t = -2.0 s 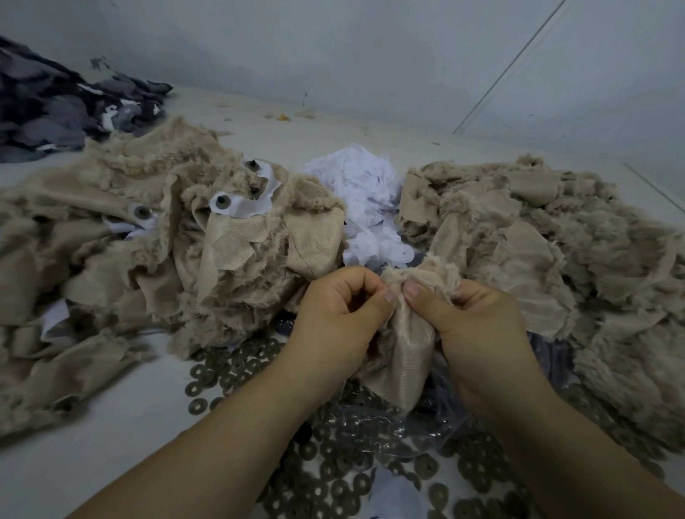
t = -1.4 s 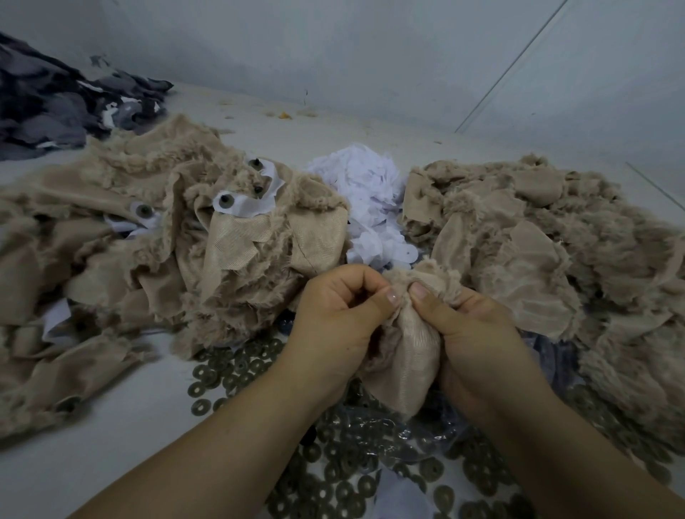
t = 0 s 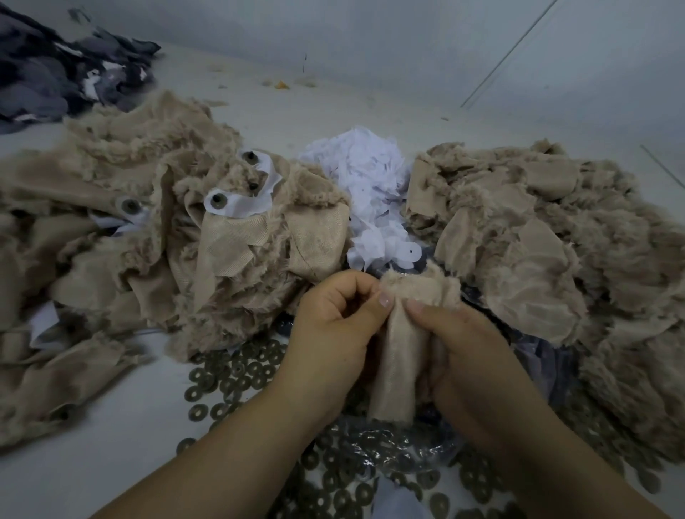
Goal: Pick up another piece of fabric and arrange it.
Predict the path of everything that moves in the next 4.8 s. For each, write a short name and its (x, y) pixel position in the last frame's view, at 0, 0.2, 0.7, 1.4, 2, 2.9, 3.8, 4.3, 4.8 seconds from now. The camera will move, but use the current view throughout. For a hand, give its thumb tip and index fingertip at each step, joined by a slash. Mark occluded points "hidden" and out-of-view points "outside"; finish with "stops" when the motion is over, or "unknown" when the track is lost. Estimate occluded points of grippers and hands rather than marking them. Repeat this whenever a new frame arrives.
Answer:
left hand: (392, 293)/(392, 311) (391, 288)/(394, 308) (395, 306)/(382, 333) (381, 288)/(370, 324) (387, 288)/(379, 326) (394, 300)/(387, 317) (368, 304)/(367, 316) (396, 324)/(390, 338) (389, 326)/(381, 343)
right hand: (407, 302)/(381, 298) (402, 303)/(369, 297) (407, 296)/(372, 296) (386, 309)/(354, 301) (384, 305)/(341, 309) (393, 314)/(352, 313) (393, 328)/(362, 310) (396, 329)/(404, 329) (403, 354)/(398, 329)

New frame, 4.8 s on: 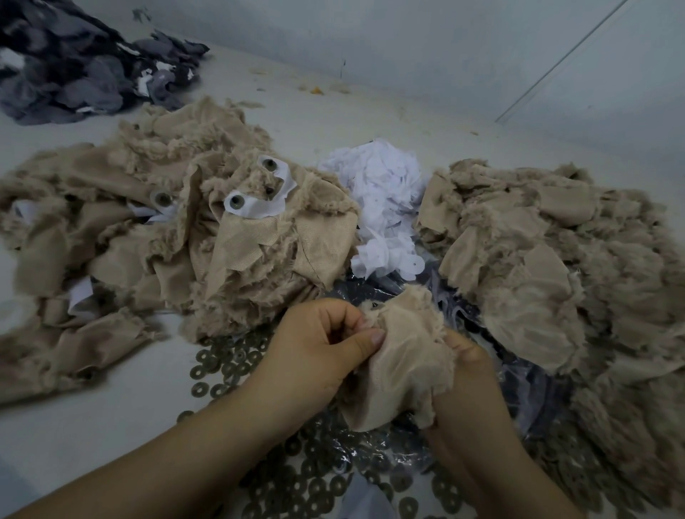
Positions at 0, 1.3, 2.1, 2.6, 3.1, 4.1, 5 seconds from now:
tan plush fabric piece: (400, 358) (394, 368) (394, 370) (393, 366) (385, 373) stops
small clump of white labels: (386, 258) (386, 258) (386, 258) (386, 258) (386, 258) (408, 256) (382, 292)
left hand: (379, 333)/(368, 347) (376, 321)/(374, 337) (376, 321)/(378, 343) (380, 327)/(366, 346) (367, 278)/(376, 268) (384, 266)/(390, 271) (396, 310)/(409, 289)
right hand: (384, 360)/(385, 336) (391, 333)/(386, 328) (394, 337)/(386, 330) (389, 331)/(404, 306) (391, 329)/(392, 311) (394, 328)/(400, 308) (397, 332)/(404, 305)

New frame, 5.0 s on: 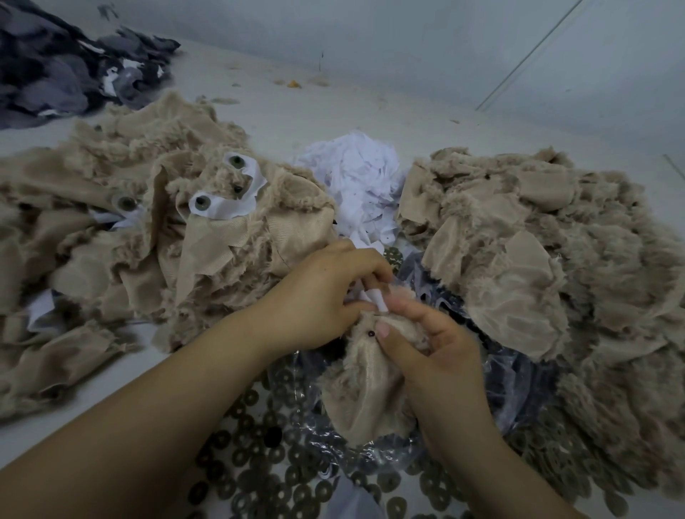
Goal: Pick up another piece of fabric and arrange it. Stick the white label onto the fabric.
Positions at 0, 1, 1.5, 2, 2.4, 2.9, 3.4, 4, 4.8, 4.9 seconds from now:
curved white label: (371, 299) (369, 275) (392, 291) (384, 295) (387, 296) (381, 300) (382, 299) (377, 300) (406, 312) (413, 315)
small clump of white labels: (362, 289) (362, 275) (356, 306) (352, 300) (358, 266) (355, 253) (368, 247) stops
left hand: (377, 306)/(389, 284) (358, 251)/(351, 269) (383, 293)/(370, 303) (361, 283)/(365, 292) (323, 224)/(350, 221) (326, 190)/(349, 192) (350, 242)/(358, 253) (364, 288)/(397, 272) (399, 285)/(387, 312) (402, 296)/(385, 321)
right hand: (378, 329)/(384, 301) (377, 326)/(378, 322) (383, 324)/(384, 311) (380, 324)/(380, 323) (384, 325)/(383, 326) (379, 325)/(382, 325) (381, 321)/(381, 322) (375, 325)/(375, 324) (376, 327)/(368, 325) (376, 327)/(370, 333)

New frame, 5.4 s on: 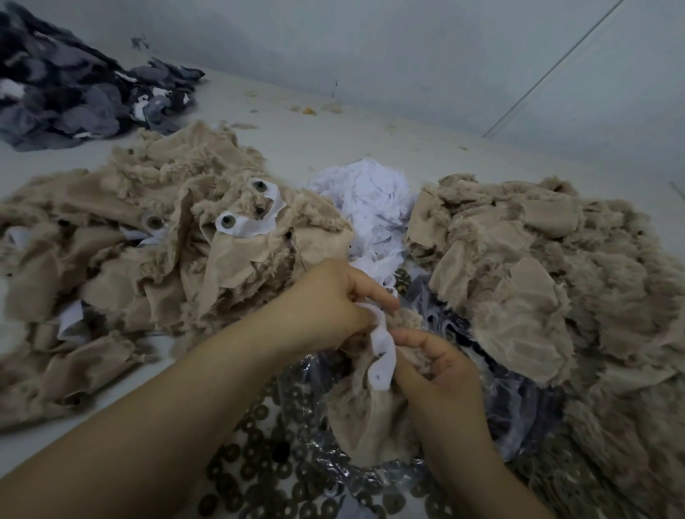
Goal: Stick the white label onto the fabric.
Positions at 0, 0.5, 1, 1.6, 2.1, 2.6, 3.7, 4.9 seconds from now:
curved white label: (381, 342) (386, 344) (398, 294) (407, 324) (393, 329) (401, 326) (401, 335) (404, 332)
left hand: (376, 312)/(395, 311) (384, 341)/(393, 336) (416, 309)/(365, 321) (420, 334)/(416, 330) (406, 320)/(376, 329) (407, 311)/(372, 312) (384, 360)/(368, 358) (365, 350)/(370, 364)
right hand: (381, 345)/(378, 335) (380, 342)/(381, 340) (382, 347)/(381, 337) (380, 346)/(376, 338) (381, 345)/(378, 333) (382, 340)/(382, 333) (379, 351)/(380, 342) (386, 346)/(398, 360)

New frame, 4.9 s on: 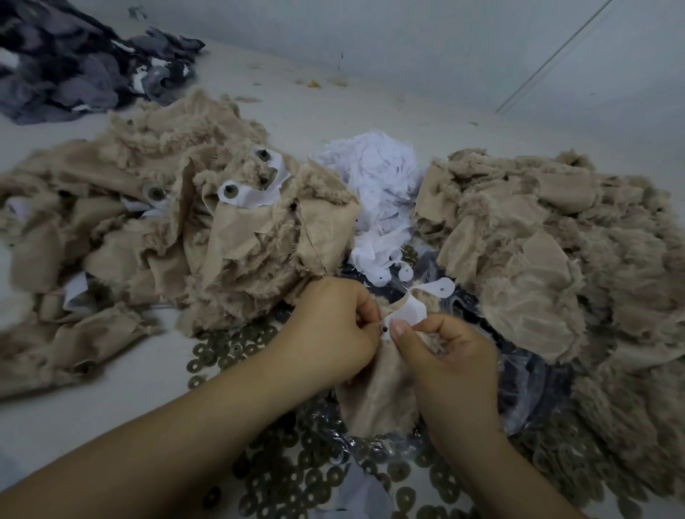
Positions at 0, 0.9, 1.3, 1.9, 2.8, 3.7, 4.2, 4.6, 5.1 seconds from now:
left hand: (372, 324)/(376, 337) (376, 326)/(370, 340) (373, 330)/(367, 341) (373, 327)/(364, 341) (292, 372)/(303, 359) (382, 321)/(373, 324) (384, 337)/(389, 325) (387, 341)/(377, 338) (394, 336)/(386, 328)
right hand: (392, 320)/(404, 334) (391, 319)/(397, 340) (388, 321)/(389, 322) (388, 322)/(391, 322) (387, 322)/(388, 318) (388, 321)/(397, 336) (390, 322)/(396, 336) (386, 323)/(393, 341) (385, 318)/(391, 333)

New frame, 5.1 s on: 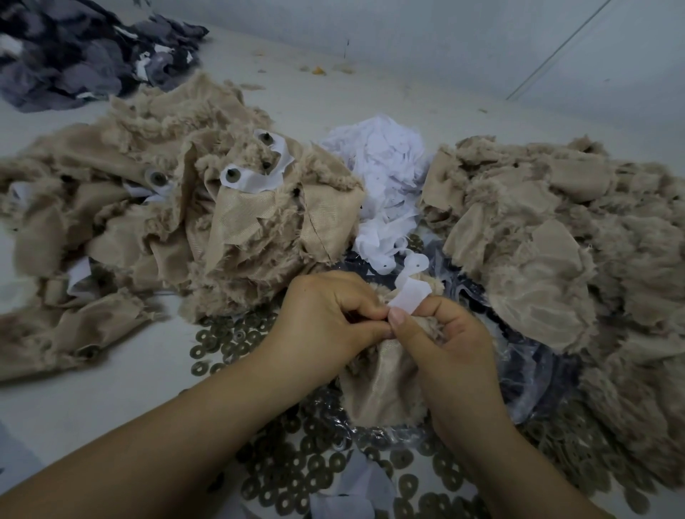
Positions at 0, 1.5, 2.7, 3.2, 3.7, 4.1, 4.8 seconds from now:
tan plush fabric piece: (386, 362) (393, 359) (393, 342) (388, 345) (398, 333) (403, 327) (405, 325)
curved white label: (410, 290) (413, 289) (387, 310) (396, 300) (395, 289) (394, 281) (419, 304)
dark olive washer: hidden (392, 322) hidden (376, 302) hidden hidden hidden
left hand: (398, 323)/(390, 315) (392, 326)/(395, 302) (403, 296)/(407, 280) (387, 264)/(424, 258) (407, 273)/(425, 238) (415, 303)/(403, 270) (421, 319)/(419, 310)
right hand: (389, 305)/(395, 320) (415, 298)/(423, 283) (428, 281)/(383, 280) (429, 282)/(396, 283) (423, 302)/(398, 292) (430, 281)/(403, 280) (420, 284)/(389, 281)

